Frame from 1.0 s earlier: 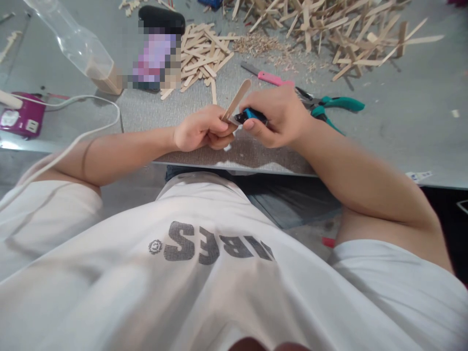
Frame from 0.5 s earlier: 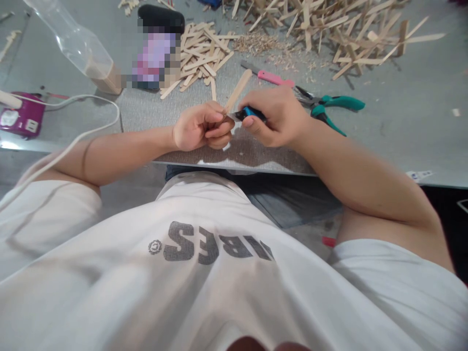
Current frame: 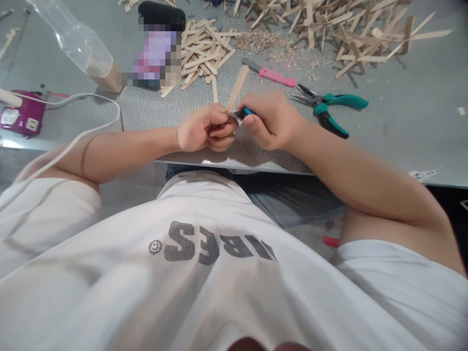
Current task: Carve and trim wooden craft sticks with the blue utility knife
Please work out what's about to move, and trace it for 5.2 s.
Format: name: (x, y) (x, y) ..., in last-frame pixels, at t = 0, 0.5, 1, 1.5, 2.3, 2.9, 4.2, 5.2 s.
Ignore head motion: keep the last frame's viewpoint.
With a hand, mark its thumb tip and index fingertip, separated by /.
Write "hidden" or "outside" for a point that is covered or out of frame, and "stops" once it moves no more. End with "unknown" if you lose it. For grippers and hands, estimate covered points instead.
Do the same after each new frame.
blue and black utility knife: (246, 113) (249, 103) (276, 93) (286, 74) (253, 99) (251, 100) (250, 100) (253, 95)
notched wooden craft stick: (237, 90) (233, 74) (243, 86) (250, 91) (241, 73) (240, 72) (240, 73) (239, 64)
left hand: (238, 120)/(206, 133) (233, 99)/(204, 122) (239, 107)/(210, 128) (245, 102)/(216, 118) (242, 92)/(209, 114) (241, 88)/(209, 114) (232, 93)/(204, 116) (227, 86)/(209, 108)
right hand: (241, 125)/(236, 126) (237, 117)/(228, 103) (250, 109)/(240, 77) (254, 84)/(248, 83) (241, 107)/(241, 112) (239, 108)/(234, 113) (241, 109)/(248, 116) (234, 103)/(242, 98)

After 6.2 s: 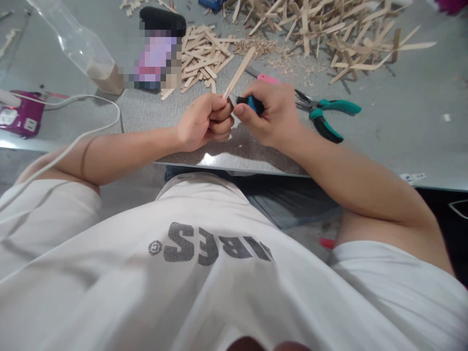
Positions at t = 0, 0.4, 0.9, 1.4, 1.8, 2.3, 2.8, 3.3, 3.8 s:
blue and black utility knife: (251, 102) (250, 103) (250, 101) (253, 99) (251, 106) (250, 115) (249, 114) (253, 104) (252, 104)
notched wooden craft stick: (238, 73) (239, 74) (239, 74) (236, 70) (241, 77) (244, 93) (240, 90) (238, 76) (237, 75)
left hand: (228, 96)/(206, 112) (228, 96)/(208, 114) (232, 97)/(206, 113) (233, 96)/(206, 111) (233, 108)/(207, 117) (235, 120)/(204, 129) (233, 114)/(210, 134) (233, 101)/(206, 122) (233, 101)/(206, 120)
right hand: (234, 110)/(240, 114) (234, 109)/(243, 116) (230, 108)/(238, 110) (234, 104)/(238, 108) (238, 112)/(243, 121) (241, 122)/(248, 128) (233, 123)/(250, 125) (228, 113)/(240, 107) (228, 112)/(240, 115)

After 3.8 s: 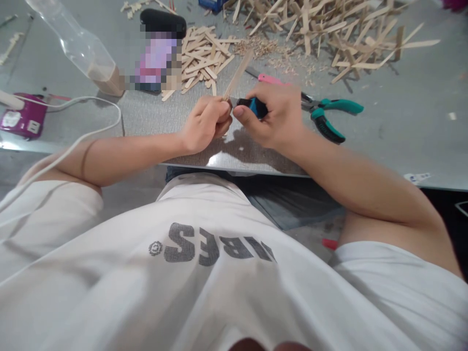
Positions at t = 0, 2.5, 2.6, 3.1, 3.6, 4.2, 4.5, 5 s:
blue and black utility knife: (252, 104) (255, 119) (254, 119) (250, 117) (256, 105) (255, 109) (253, 112) (250, 121)
notched wooden craft stick: (237, 76) (245, 100) (245, 101) (243, 95) (243, 81) (243, 83) (244, 90) (246, 102)
left hand: (234, 102)/(206, 121) (239, 124)/(211, 139) (238, 124)/(210, 139) (240, 124)/(208, 137) (242, 111)/(206, 129) (242, 110)/(207, 128) (243, 115)/(210, 136) (244, 130)/(210, 141)
right hand: (228, 112)/(241, 115) (239, 128)/(248, 132) (241, 130)/(251, 133) (238, 128)/(248, 129) (237, 115)/(245, 111) (238, 116)/(249, 122) (237, 123)/(255, 125) (237, 133)/(245, 136)

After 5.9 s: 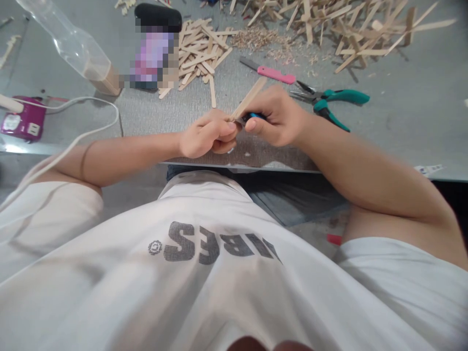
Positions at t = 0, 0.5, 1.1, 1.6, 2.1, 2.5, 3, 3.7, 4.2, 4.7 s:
blue and black utility knife: (254, 116) (252, 112) (255, 100) (256, 100) (256, 98) (257, 98) (253, 105) (252, 106) (252, 106) (253, 99)
notched wooden craft stick: (248, 98) (245, 89) (242, 73) (241, 73) (239, 71) (242, 73) (244, 77) (246, 80) (246, 82) (240, 72)
left hand: (243, 128)/(210, 135) (247, 116)/(212, 128) (242, 106)/(208, 123) (240, 97)/(216, 124) (239, 102)/(212, 127) (240, 103)/(209, 125) (240, 109)/(206, 127) (241, 107)/(205, 127) (241, 106)/(206, 127) (237, 95)/(209, 124)
right hand: (245, 129)/(244, 133) (238, 126)/(244, 125) (236, 117)/(244, 107) (234, 118)/(244, 108) (230, 114)/(245, 113) (239, 110)/(250, 115) (240, 115)/(251, 122) (240, 120)/(247, 124) (238, 121)/(240, 124) (233, 107)/(238, 113)

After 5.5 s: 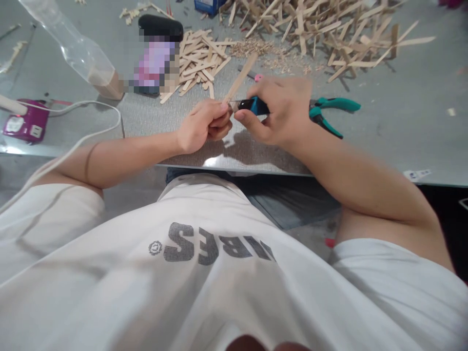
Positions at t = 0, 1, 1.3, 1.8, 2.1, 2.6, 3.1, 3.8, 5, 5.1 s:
blue and black utility knife: (254, 105) (265, 110) (254, 115) (257, 106) (255, 108) (253, 112) (250, 119) (253, 112) (256, 105) (257, 104)
notched wooden craft stick: (241, 78) (225, 87) (225, 82) (242, 88) (242, 91) (240, 97) (236, 109) (240, 97) (238, 90) (238, 92)
left hand: (235, 99)/(205, 126) (240, 96)/(224, 94) (238, 88)/(222, 97) (248, 106)/(226, 108) (242, 106)/(226, 110) (243, 111)/(221, 115) (245, 125)/(215, 123) (252, 109)/(222, 114) (245, 107)/(224, 113) (249, 110)/(224, 115)
right hand: (232, 120)/(243, 106) (242, 105)/(237, 101) (228, 122)/(235, 117) (240, 119)/(244, 116) (238, 119)/(247, 117) (239, 121)/(249, 120) (235, 127)/(245, 130) (238, 121)/(248, 121) (237, 111)/(256, 115) (237, 109)/(257, 114)

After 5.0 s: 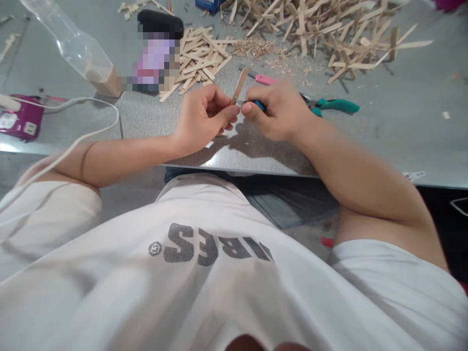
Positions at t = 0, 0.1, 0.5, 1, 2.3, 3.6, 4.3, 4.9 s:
notched wooden craft stick: (238, 89) (239, 92) (237, 85) (239, 87) (211, 51) (207, 58) (216, 60) (219, 68)
notched wooden craft stick: (217, 136) (217, 136) (217, 136) (217, 136) (217, 136) (228, 71) (237, 65) (233, 77)
left hand: (246, 106)/(224, 112) (250, 110)/(225, 115) (253, 102)/(223, 108) (242, 102)/(225, 109) (215, 67)/(207, 79) (222, 71)/(202, 89) (227, 66)/(209, 83) (222, 85)/(209, 90)
right hand: (238, 111)/(256, 115) (238, 109)/(257, 114) (236, 114)/(257, 111) (230, 112)/(253, 114) (232, 110)/(240, 99) (225, 72)/(238, 90) (232, 59)/(245, 85) (222, 78)/(240, 96)

